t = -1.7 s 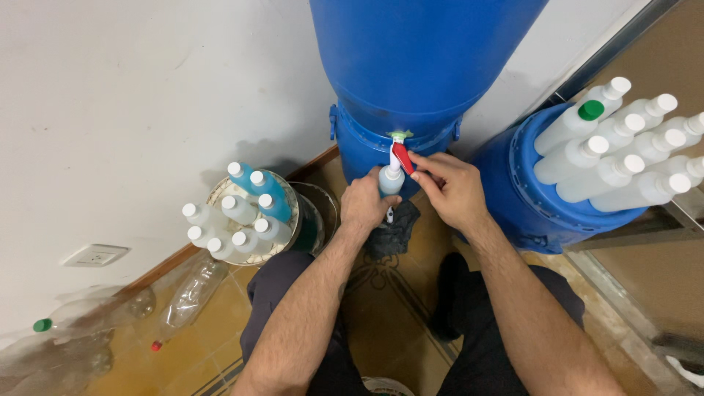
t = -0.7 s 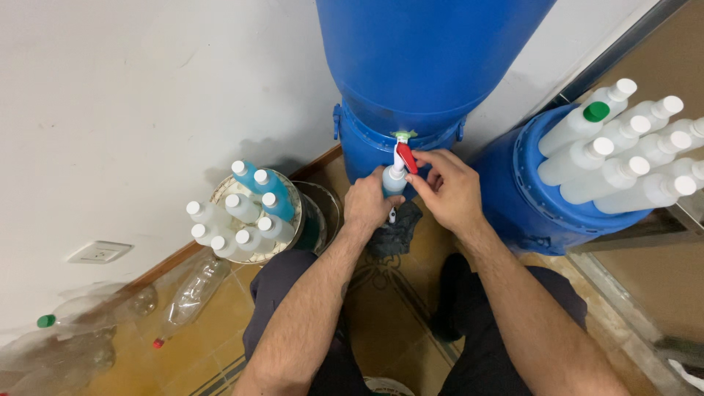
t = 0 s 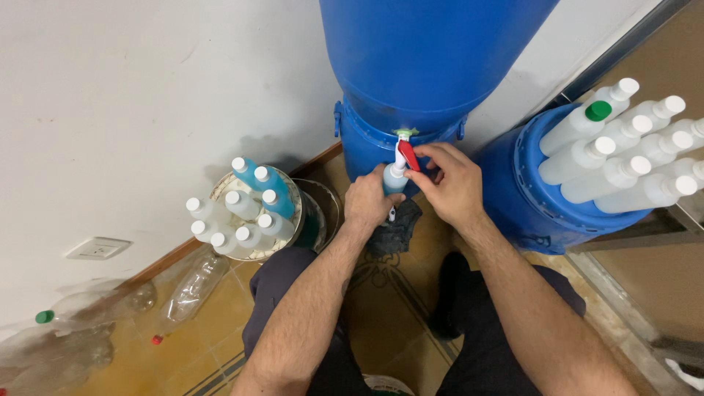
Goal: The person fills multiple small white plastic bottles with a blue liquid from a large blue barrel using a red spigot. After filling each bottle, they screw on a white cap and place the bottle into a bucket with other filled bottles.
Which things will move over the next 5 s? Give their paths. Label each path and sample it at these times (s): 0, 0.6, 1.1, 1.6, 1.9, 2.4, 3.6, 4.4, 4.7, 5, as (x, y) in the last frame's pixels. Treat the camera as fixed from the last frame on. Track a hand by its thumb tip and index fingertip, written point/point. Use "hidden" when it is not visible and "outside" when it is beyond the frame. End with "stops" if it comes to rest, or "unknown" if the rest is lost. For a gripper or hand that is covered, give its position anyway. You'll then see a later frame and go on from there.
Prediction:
small white plastic bottle: (395, 179) (395, 180) (395, 180) (395, 180) (396, 180) (391, 182) (409, 217) (406, 213) (400, 213) (407, 209)
left hand: (402, 197)/(389, 176) (402, 198)/(388, 176) (403, 198)/(388, 176) (403, 198)/(388, 176) (403, 198)/(388, 174) (398, 200)/(385, 178) (391, 199)/(423, 182) (407, 203)/(425, 190) (410, 217)/(414, 180) (405, 194)/(411, 178)
right hand: (407, 169)/(413, 151) (408, 171)/(413, 150) (409, 170)/(414, 150) (413, 166)/(414, 145) (421, 153)/(415, 138) (416, 177)/(416, 158) (384, 238)/(396, 213) (386, 229)/(397, 207) (384, 234)/(393, 211) (388, 231)/(398, 206)

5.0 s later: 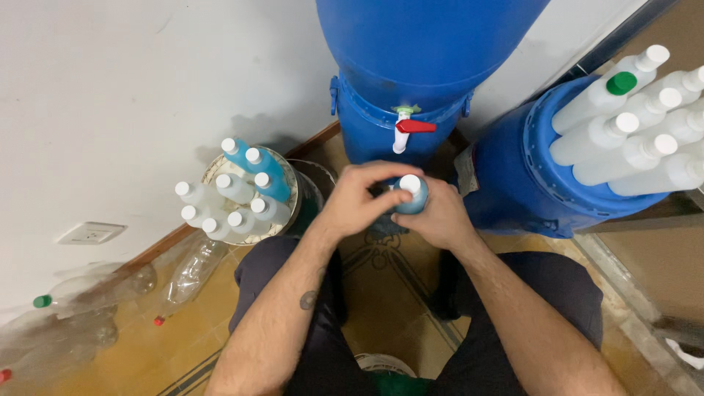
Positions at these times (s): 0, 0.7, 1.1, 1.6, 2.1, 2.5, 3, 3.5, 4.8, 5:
small white plastic bottle: (410, 196) (338, 194) (182, 135) (224, 162) stops
small white plastic bottle: (198, 196) (198, 196) (198, 196) (199, 201) (200, 206) (275, 207) (411, 209) (391, 193) (398, 161) (398, 160)
white screw cap: (409, 184) (317, 186) (163, 125) (205, 150) stops
white screw cap: (183, 188) (183, 188) hidden hidden hidden hidden (395, 175) hidden hidden hidden
left hand: (409, 181)/(416, 164) (345, 203)/(342, 168) (191, 121)/(177, 113) (225, 150)/(214, 146) (213, 181)/(187, 176) (170, 177)/(167, 163) (418, 180)/(409, 173) (391, 171)/(402, 171) (406, 181)/(389, 156) (407, 180)/(388, 157)
right hand: (390, 218)/(401, 191) (388, 225)/(382, 190) (390, 234)/(384, 217) (397, 242)/(389, 224) (404, 243)/(397, 224) (402, 235)/(395, 216) (394, 220)/(394, 213) (379, 202)/(394, 191) (414, 136)/(424, 131) (407, 143)/(428, 153)

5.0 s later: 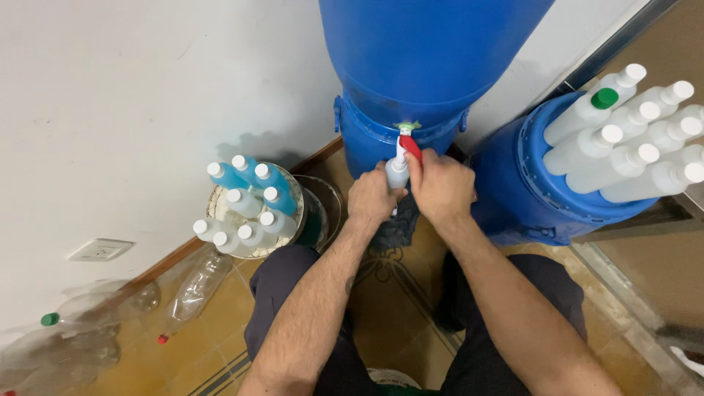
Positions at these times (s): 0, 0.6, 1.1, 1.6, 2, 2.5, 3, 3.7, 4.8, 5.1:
right hand: (405, 156)/(425, 166) (411, 171)/(415, 164) (452, 158)/(442, 156) (449, 159)/(437, 157) (448, 159)/(436, 158) (446, 159)/(435, 158) stops

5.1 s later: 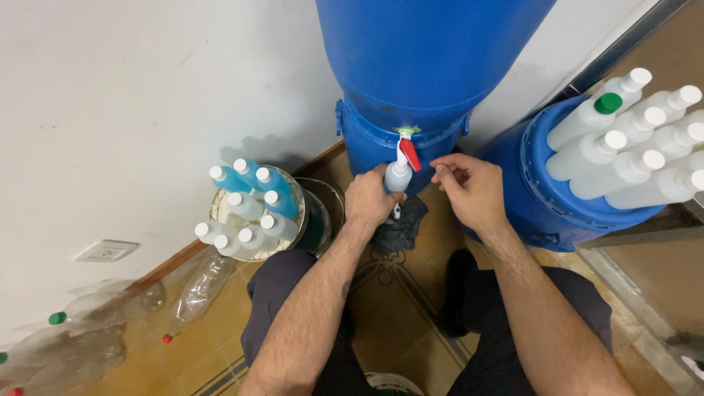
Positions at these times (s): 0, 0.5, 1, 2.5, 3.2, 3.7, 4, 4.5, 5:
right hand: (441, 166)/(431, 165) (442, 167)/(430, 166) (441, 166)/(429, 165) (439, 166)/(427, 165) (435, 167)/(425, 164) (410, 170)/(416, 149) (406, 170)/(416, 146) (412, 167)/(417, 143) (427, 147)/(419, 138)

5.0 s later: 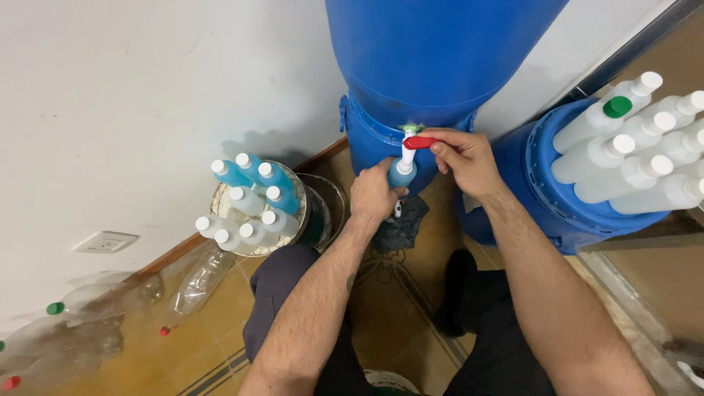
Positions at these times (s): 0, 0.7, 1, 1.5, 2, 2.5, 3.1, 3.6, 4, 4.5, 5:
small white plastic bottle: (401, 174) (412, 192) (425, 204) (412, 209) (406, 208) (411, 203) (404, 216) (285, 196) (171, 192) (216, 192) (210, 191)
white screw cap: hidden hidden hidden (386, 175) (404, 190) (416, 191) (402, 203) (255, 191) (151, 183) (197, 183) (195, 182)
left hand: (407, 191)/(395, 165) (419, 212)/(409, 184) (433, 228)/(420, 192) (379, 181)/(401, 162) (418, 205)/(417, 166) (411, 204)/(413, 161) (415, 215)/(420, 193) (293, 201)/(276, 171) (174, 176)/(157, 165) (216, 181)/(205, 171) (212, 199)/(195, 198)
right hand: (431, 144)/(423, 135) (433, 222)/(426, 183) (406, 227)/(417, 186) (396, 224)/(404, 199) (386, 223)/(397, 196) (392, 223)/(403, 197) (400, 239)/(402, 222) (394, 224)/(387, 203) (402, 246)/(395, 230) (405, 248)/(400, 233) (408, 250)/(401, 232)

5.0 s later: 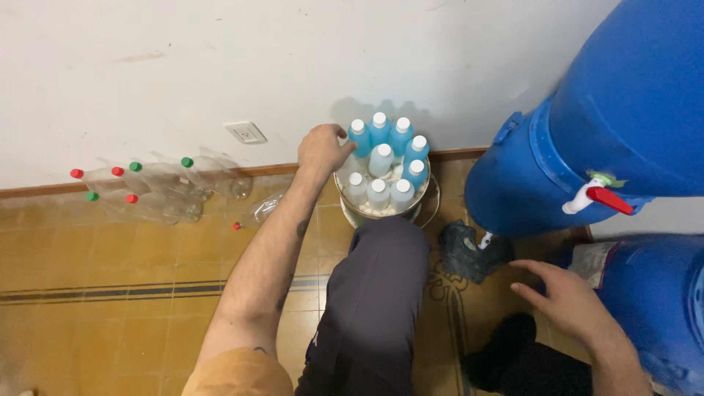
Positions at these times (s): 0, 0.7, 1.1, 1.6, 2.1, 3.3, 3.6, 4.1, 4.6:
red spigot handle: (608, 199) (608, 199) (608, 199) (608, 199) (608, 199) (603, 196) (587, 198) (592, 198) (604, 200)
small white plastic bottle: (344, 169) (396, 182) (561, 270) (509, 244) (517, 226) (547, 214) stops
left hand: (357, 145)/(341, 136) (382, 152)/(388, 128) (569, 242)/(564, 235) (528, 215)/(536, 223) (529, 189)/(535, 189) (548, 237)/(540, 207) stops
right hand: (514, 287)/(510, 266) (520, 273)/(516, 250) (526, 273)/(530, 260) (488, 251)/(509, 238) (496, 239)/(513, 216) (589, 201)/(593, 212) (569, 202)/(580, 226) (576, 208)/(579, 235) (602, 221)/(600, 209)

